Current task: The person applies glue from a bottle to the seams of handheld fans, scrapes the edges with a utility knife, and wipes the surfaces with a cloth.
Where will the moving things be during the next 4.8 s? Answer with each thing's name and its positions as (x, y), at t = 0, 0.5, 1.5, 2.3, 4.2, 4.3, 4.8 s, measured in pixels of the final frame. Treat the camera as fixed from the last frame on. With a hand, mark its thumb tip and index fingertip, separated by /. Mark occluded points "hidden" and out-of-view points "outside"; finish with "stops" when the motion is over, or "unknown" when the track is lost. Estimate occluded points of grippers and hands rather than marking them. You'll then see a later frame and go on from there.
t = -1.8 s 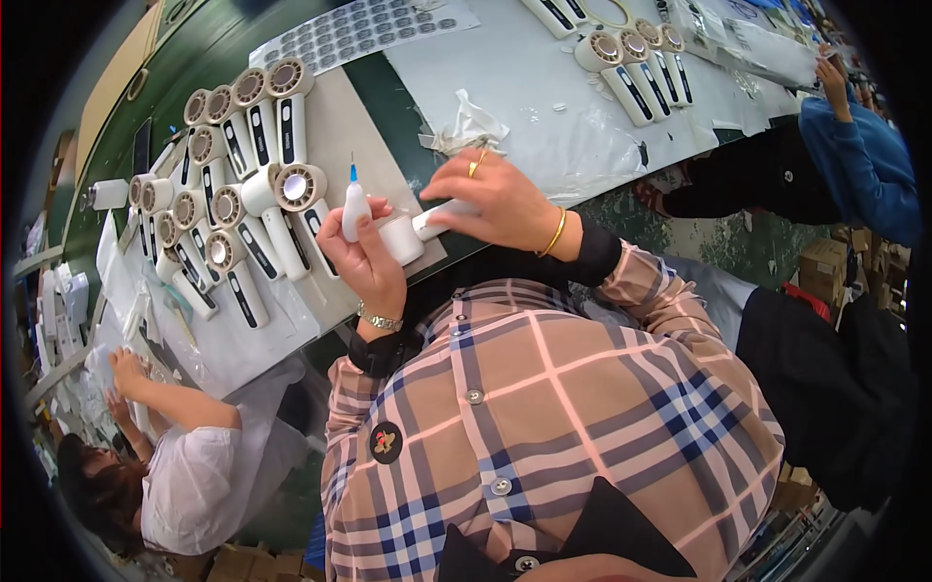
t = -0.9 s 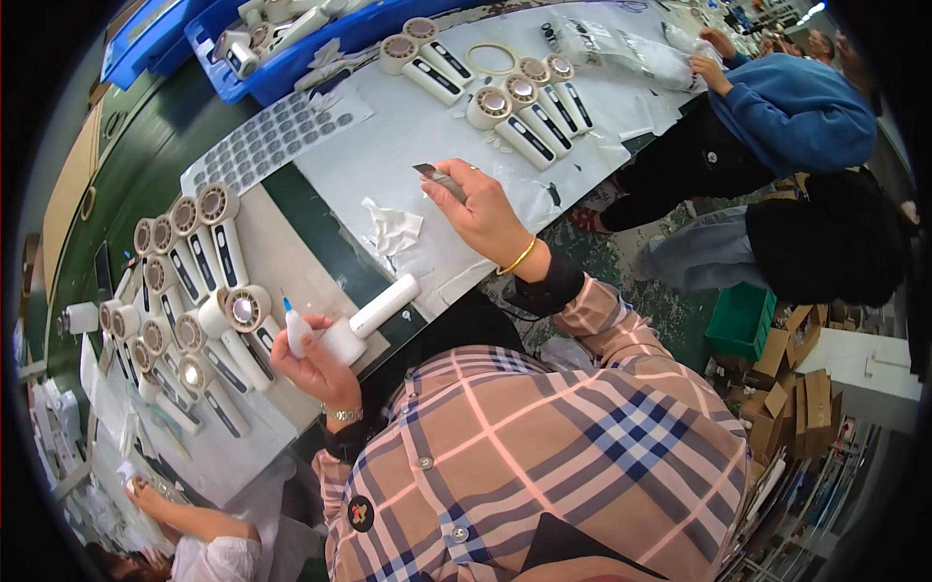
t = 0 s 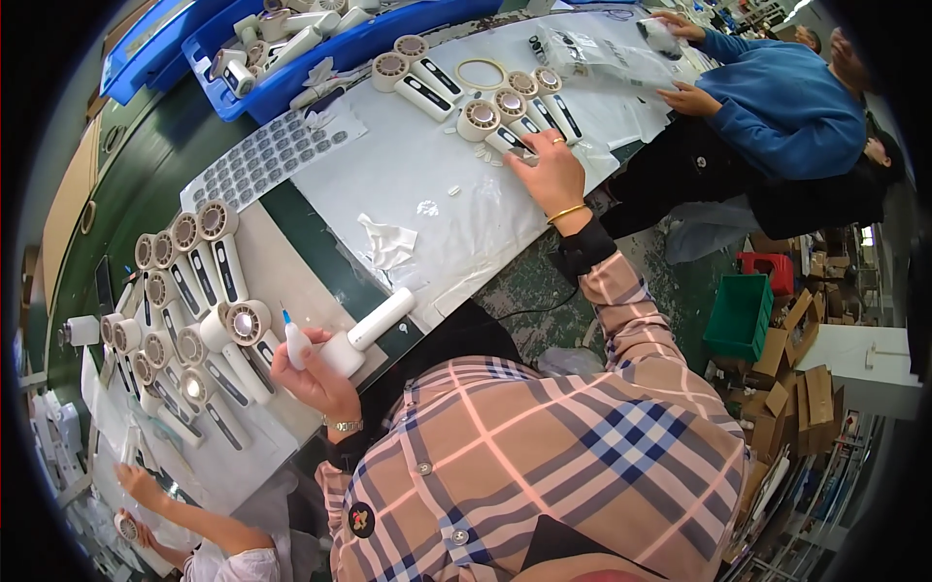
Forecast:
metal utility knife: (524, 154) (513, 167) hidden hidden (520, 165) (521, 182) (471, 161)
white handheld fan with bronze grille: (498, 135) (486, 139) (364, 227) stops
white handheld fan with bronze grille: (521, 122) (521, 122) (530, 136) (476, 177) (397, 196) stops
right hand: (508, 157)/(526, 143) (495, 174)/(509, 154) (528, 154)/(543, 136) (488, 208)/(505, 185) (498, 141)/(485, 131) (498, 155)/(484, 148) (450, 170)/(450, 162)

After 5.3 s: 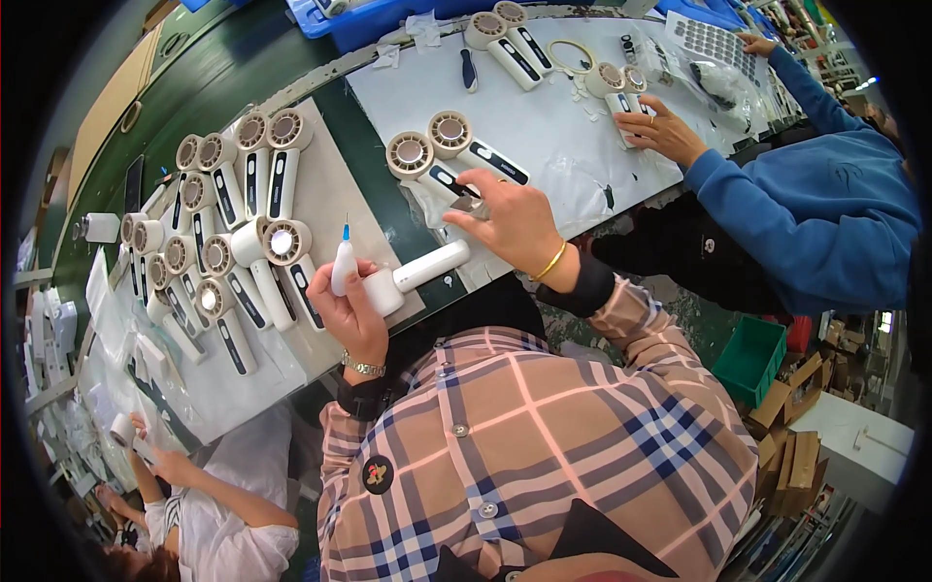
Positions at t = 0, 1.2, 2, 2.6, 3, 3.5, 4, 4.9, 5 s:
white glue bottle with blue nozzle: (344, 265) (339, 271) (345, 263) (345, 263) (346, 262) (349, 258) (324, 310) (338, 322) (339, 322)
metal utility knife: (469, 205) (442, 250) (396, 264) (390, 268) (386, 270) stops
left hand: (351, 274)/(340, 265) (345, 278)/(332, 266) (353, 275)/(339, 265) (355, 273)/(340, 265) (358, 272)/(340, 265) (361, 271)/(342, 262) (328, 322)/(310, 310) (344, 329)/(329, 320) (344, 328)/(329, 319)
right hand: (452, 216)/(461, 185) (430, 261)/(431, 250) (410, 264)/(403, 258) unknown

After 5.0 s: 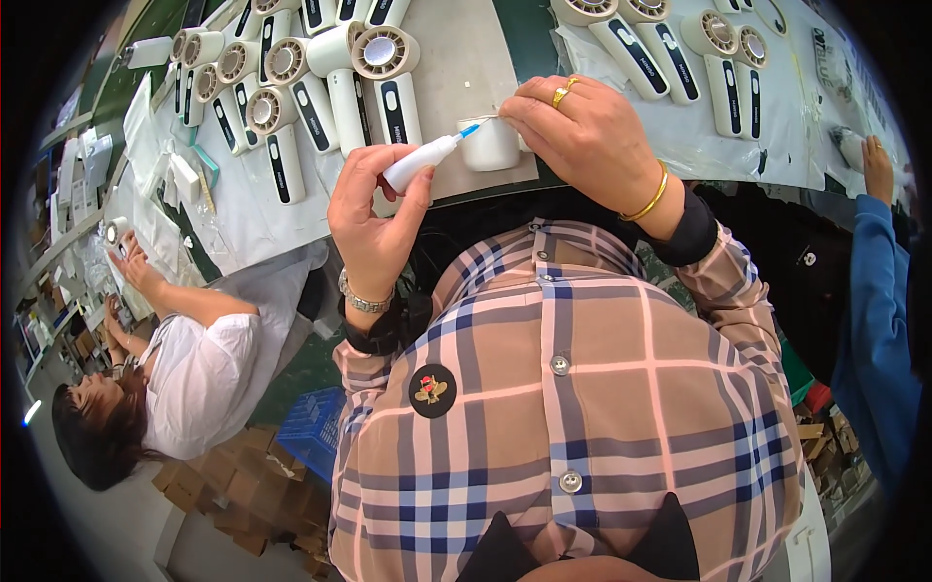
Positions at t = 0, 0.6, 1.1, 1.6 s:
white glue bottle with blue nozzle: (422, 160) (423, 162) (411, 158) (457, 93)
left hand: (427, 170)/(412, 154) (427, 171)/(413, 154) (413, 169)/(397, 151) (465, 109)/(449, 96)

